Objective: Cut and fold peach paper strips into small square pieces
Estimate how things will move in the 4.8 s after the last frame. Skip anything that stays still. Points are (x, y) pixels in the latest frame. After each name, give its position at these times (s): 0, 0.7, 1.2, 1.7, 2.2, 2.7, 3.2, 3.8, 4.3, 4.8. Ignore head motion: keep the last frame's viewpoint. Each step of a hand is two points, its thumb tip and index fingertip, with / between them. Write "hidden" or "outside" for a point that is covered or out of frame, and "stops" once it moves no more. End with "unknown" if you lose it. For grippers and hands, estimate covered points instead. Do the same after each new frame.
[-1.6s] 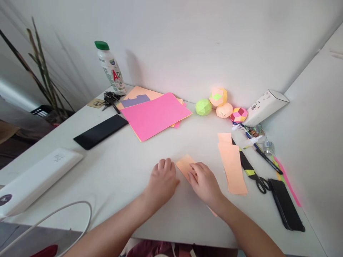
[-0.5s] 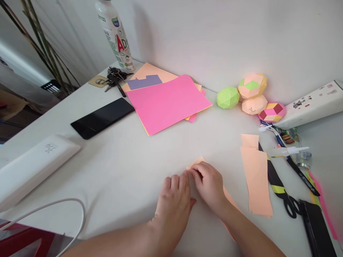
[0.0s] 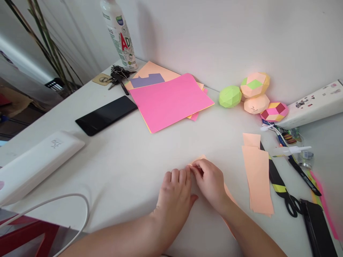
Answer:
left hand: (193, 193)/(187, 170) (187, 179)/(188, 175) (184, 184)/(188, 191) (201, 181)/(193, 182) (203, 187)/(193, 184) (195, 181)/(190, 182) (189, 179)/(188, 187) (214, 210)/(190, 182) (213, 207)/(190, 174) (213, 208)/(189, 178)
right hand: (194, 165)/(192, 171) (197, 169)/(193, 173) (214, 190)/(210, 184) (228, 218)/(223, 215) (229, 222)/(221, 220) (229, 224)/(219, 219) (228, 224)/(219, 219) (227, 224)/(220, 220) (232, 234)/(224, 228) (245, 256)/(237, 246)

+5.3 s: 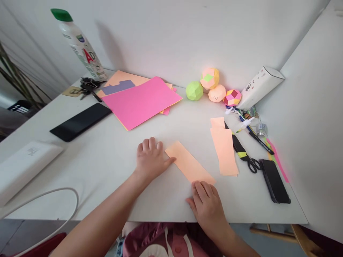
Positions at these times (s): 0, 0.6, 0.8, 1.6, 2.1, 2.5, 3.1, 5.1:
left hand: (173, 156)/(159, 147) (175, 155)/(175, 160) (171, 152)/(171, 155) (168, 148)/(166, 149) (168, 148)/(165, 150) (166, 147)/(165, 151) (167, 144)/(165, 147) (165, 143)/(166, 147)
right hand: (189, 196)/(189, 186) (191, 179)/(187, 179) (186, 174)/(180, 166) (192, 182)/(184, 171) (225, 215)/(206, 199) (203, 189)/(193, 188) (177, 156)/(170, 148) unknown

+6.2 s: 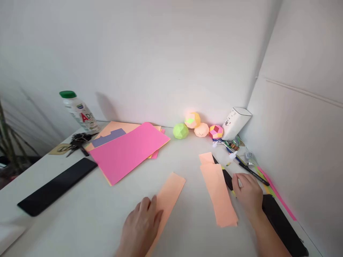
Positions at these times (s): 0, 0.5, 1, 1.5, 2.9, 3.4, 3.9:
peach paper strip: (165, 205) (161, 205) (154, 199) (151, 197) hidden (155, 196) (154, 197)
black and yellow utility knife: (228, 179) (229, 176) (210, 197) (202, 220) (203, 219) (203, 228) (203, 228)
left hand: (155, 207)/(158, 201) (159, 203)/(164, 193) (155, 197)/(160, 192) (158, 197)/(158, 191) unknown
right hand: (234, 176)/(232, 179) (231, 180)/(227, 171) (222, 201)/(212, 194) (221, 224)/(205, 221) (220, 226)/(206, 220) (221, 234)/(204, 228) (221, 235)/(205, 228)

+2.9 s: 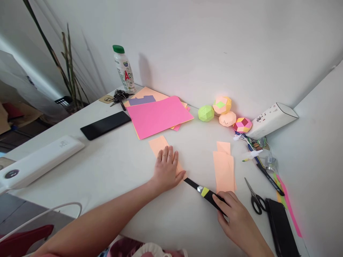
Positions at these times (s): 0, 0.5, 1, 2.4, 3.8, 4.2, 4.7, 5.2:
peach paper strip: hidden (170, 162) (170, 162) (171, 164) (173, 172) (173, 173) (174, 173) (175, 181)
black and yellow utility knife: (208, 196) (207, 202) (207, 202) (200, 190) (199, 189) (200, 190) (197, 185) (196, 188)
right hand: (223, 207)/(211, 197) (222, 213)/(208, 203) (222, 214)/(208, 203) (214, 203)/(203, 193) (213, 203)/(202, 192) (212, 203)/(201, 192) (208, 195)/(199, 184) (209, 201)/(198, 189)

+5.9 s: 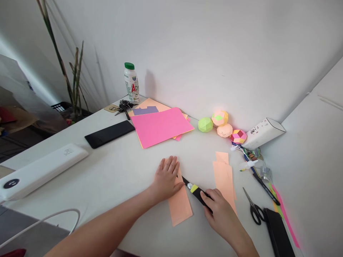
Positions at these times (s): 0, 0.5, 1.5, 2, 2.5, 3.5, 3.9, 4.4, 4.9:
peach paper strip: (178, 193) (179, 195) (180, 197) (179, 197) (177, 191) (175, 188) stops
black and yellow utility knife: (197, 193) (196, 190) (192, 178) (190, 169) (202, 172) stops
thin peach paper offcut: hidden hidden hidden hidden (181, 175) (232, 176) (239, 181) stops
left hand: (184, 182)/(180, 164) (184, 182)/(180, 163) (185, 182)/(180, 163) (186, 181)/(180, 163) (175, 167)/(171, 157) (171, 162)/(173, 159) (170, 162)/(174, 159) (169, 159)/(171, 156) (173, 168)/(179, 163)
right hand: (210, 205)/(199, 194) (206, 198)/(196, 189) (201, 186)/(192, 178) (197, 180)/(190, 171) (185, 189)/(183, 178) (238, 186)/(235, 179) (177, 224)/(175, 211) (181, 219)/(175, 211) (179, 217)/(176, 212)

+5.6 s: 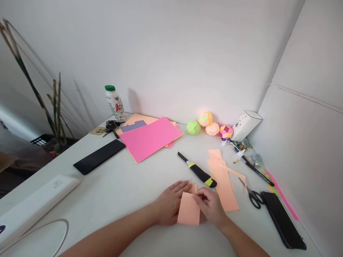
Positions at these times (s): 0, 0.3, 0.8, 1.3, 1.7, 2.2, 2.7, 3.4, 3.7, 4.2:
peach paper strip: (189, 207) (187, 199) (189, 200) (190, 207) (189, 205) stops
left hand: (185, 212)/(196, 194) (175, 188)/(183, 184) (186, 206)/(193, 207) (189, 221)/(193, 210) (185, 212)/(190, 204) (186, 209)/(188, 199) (187, 211)/(188, 199) (186, 210)/(189, 199) (186, 209)/(188, 198) (186, 212)/(188, 201)
right hand: (195, 195)/(196, 201) (193, 186)/(194, 192) (191, 185)/(191, 190) (192, 193)/(192, 199) (191, 188)/(191, 194) (192, 188)/(192, 195) (191, 188)/(191, 193) (191, 187)/(190, 193) (191, 187)/(190, 193) (194, 190)/(192, 192)

